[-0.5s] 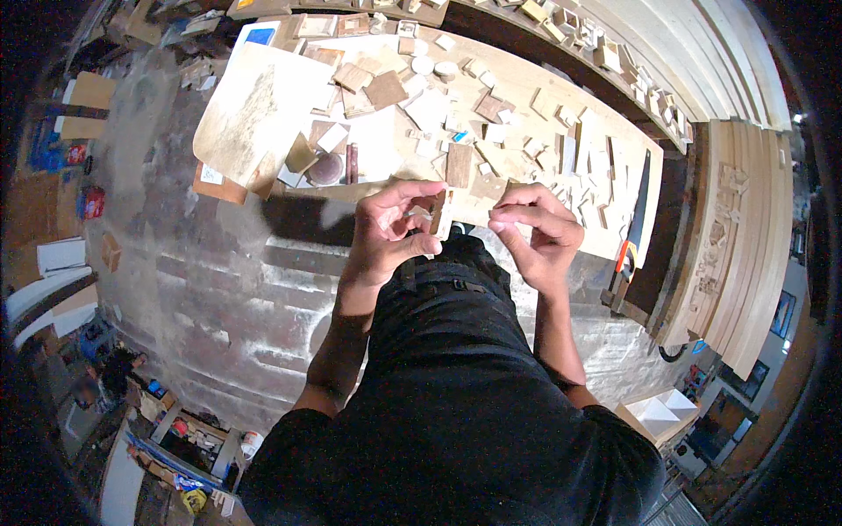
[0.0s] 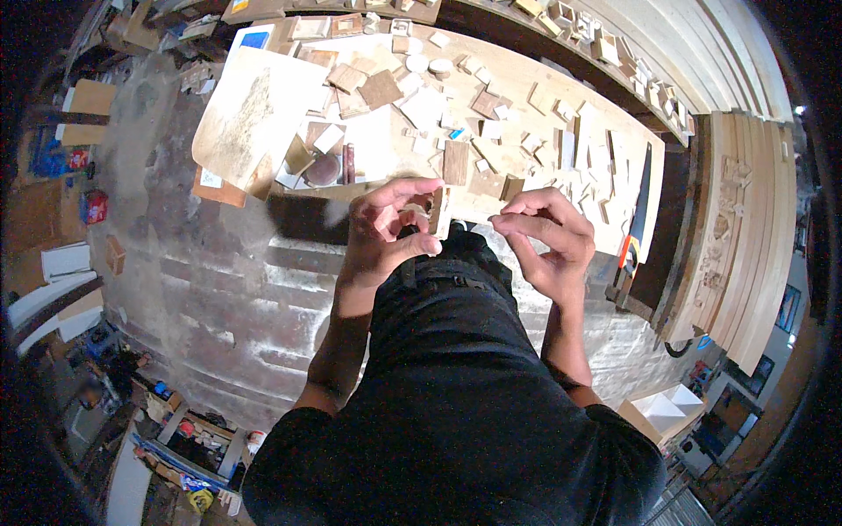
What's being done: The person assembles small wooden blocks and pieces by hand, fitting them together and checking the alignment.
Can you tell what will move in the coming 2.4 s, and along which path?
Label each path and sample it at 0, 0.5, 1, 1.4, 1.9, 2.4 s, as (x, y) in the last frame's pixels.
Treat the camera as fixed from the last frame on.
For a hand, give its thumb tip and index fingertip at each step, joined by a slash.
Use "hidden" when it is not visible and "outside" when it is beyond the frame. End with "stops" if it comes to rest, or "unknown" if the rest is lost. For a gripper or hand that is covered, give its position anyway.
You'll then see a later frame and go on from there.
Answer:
thin pale wooden strip: (479, 217) (495, 217) (488, 220) (474, 225) (482, 220) (473, 238)
left hand: (444, 246)/(435, 184) (454, 249)/(449, 180) (456, 244)/(454, 177) (457, 241)/(450, 177) (456, 247)/(450, 183) (457, 252)/(451, 188)

